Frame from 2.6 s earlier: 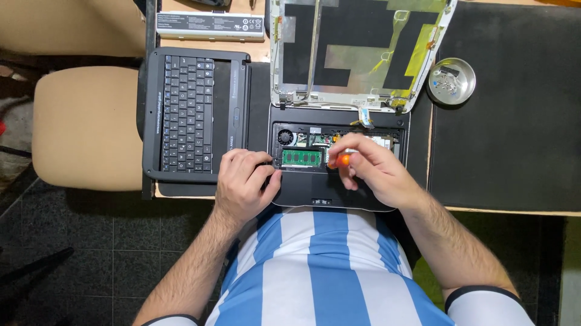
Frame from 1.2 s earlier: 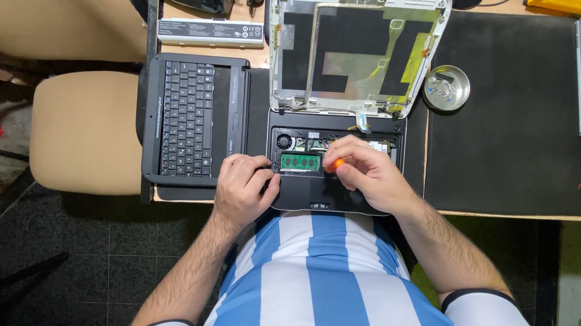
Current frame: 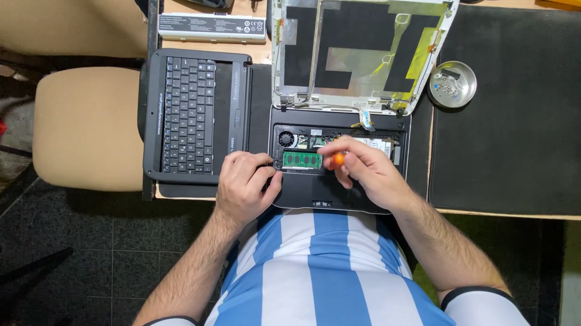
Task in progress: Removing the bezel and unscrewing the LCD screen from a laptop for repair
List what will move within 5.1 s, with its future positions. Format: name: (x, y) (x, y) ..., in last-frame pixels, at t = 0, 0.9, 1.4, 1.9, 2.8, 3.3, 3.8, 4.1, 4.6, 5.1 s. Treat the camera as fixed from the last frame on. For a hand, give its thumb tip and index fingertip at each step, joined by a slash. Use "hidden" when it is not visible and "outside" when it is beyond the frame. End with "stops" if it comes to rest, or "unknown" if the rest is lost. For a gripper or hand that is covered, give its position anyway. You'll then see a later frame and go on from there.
orange-red handled screwdriver: (336, 160) (361, 151) (513, 76) (428, 114) (334, 129) stops
right hand: (342, 159)/(325, 154) (362, 155)/(355, 142) (487, 72)/(508, 72) (402, 111)/(399, 112) (327, 128)/(325, 111) (339, 123)/(320, 109) (341, 119)/(324, 120) (335, 123)/(328, 124) (340, 118)/(323, 122) (335, 125)/(330, 118)

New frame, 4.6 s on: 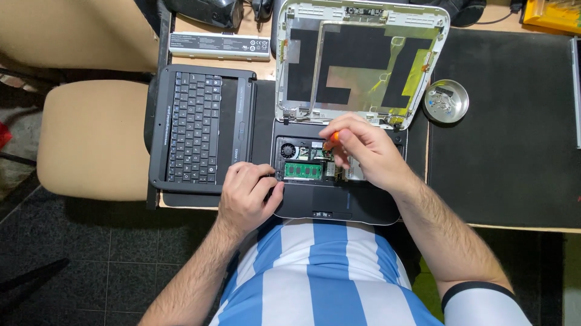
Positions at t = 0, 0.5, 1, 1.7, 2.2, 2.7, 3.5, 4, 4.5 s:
orange-red handled screwdriver: (333, 139) (333, 139) (338, 140) (339, 138) (331, 137) (333, 146) (356, 134) (491, 99) (508, 109)
right hand: (341, 132)/(324, 135) (336, 139)/(331, 132) (334, 140)/(331, 136) (331, 139)/(333, 128) (337, 132)/(323, 133) (325, 147)/(326, 135) (358, 130)/(356, 122) (463, 94)/(475, 94) (490, 102)/(490, 104)

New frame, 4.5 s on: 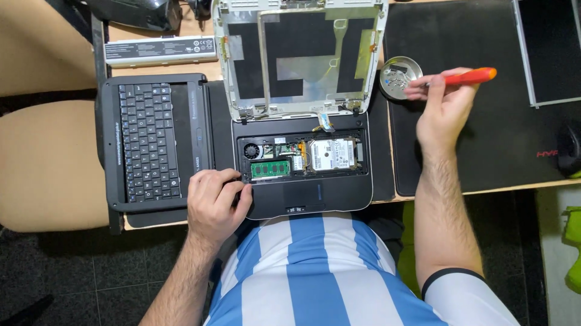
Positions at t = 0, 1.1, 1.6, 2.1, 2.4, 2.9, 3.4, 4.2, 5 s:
orange-red handled screwdriver: (457, 79) (381, 132) (379, 131) (377, 131) (379, 131) (378, 130) (379, 130) (377, 124) (381, 121)
right hand: (440, 74)/(440, 76) (362, 132)/(378, 128) (365, 139)/(369, 120) (397, 120)/(376, 118) (395, 119)/(379, 125) (391, 122)/(381, 116) (384, 125)/(382, 118) (381, 122)/(370, 110) (386, 117)/(376, 110)

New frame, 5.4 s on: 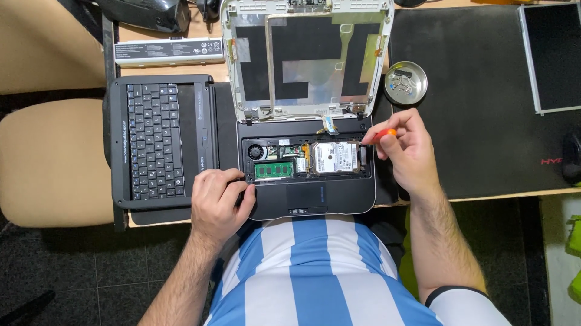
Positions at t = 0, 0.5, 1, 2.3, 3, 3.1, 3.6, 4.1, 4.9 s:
orange-red handled screwdriver: (382, 135) (379, 130) (382, 125) (418, 124) (385, 155) (388, 154) (387, 165) (382, 162) (384, 160)
right hand: (387, 133)/(387, 123) (391, 126)/(374, 121) (380, 126)/(380, 107) (394, 125)/(397, 122) (368, 159)/(379, 151) (369, 158)/(381, 150) (366, 166)/(369, 158) (386, 163)/(374, 156) (394, 157)/(382, 152)

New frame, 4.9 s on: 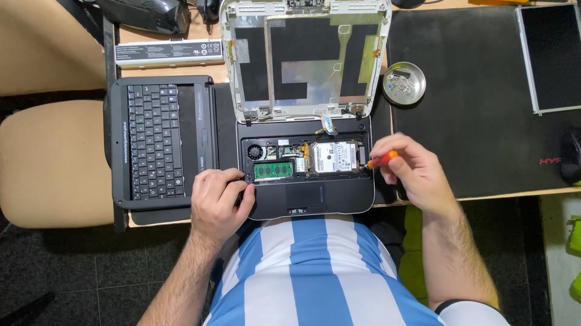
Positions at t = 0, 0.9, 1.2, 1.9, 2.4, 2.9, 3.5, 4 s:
orange-red handled screwdriver: (382, 160) (379, 160) (380, 157) (394, 148) (446, 64) (439, 82) (335, 155) (313, 162)
right hand: (393, 156)/(380, 152) (389, 158)/(376, 150) (391, 153)/(373, 153) (403, 141)/(394, 139) (422, 66)/(431, 65) (418, 82)/(419, 84) (321, 166)/(332, 135) (306, 170)/(307, 144)

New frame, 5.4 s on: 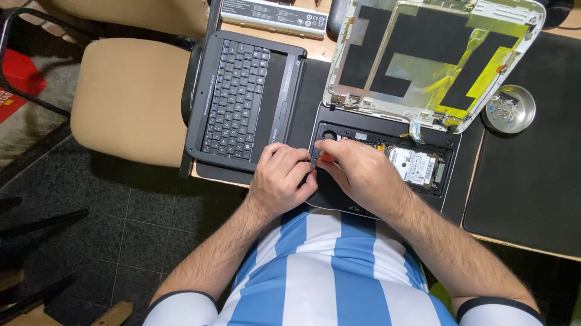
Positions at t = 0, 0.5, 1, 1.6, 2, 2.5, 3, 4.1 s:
right hand: (321, 161)/(317, 144) (318, 165)/(312, 149) (324, 169)/(306, 148) (317, 164)/(320, 151) (319, 165)/(316, 159) (324, 155)/(310, 155) (319, 161)/(314, 147) (327, 150)/(310, 142)

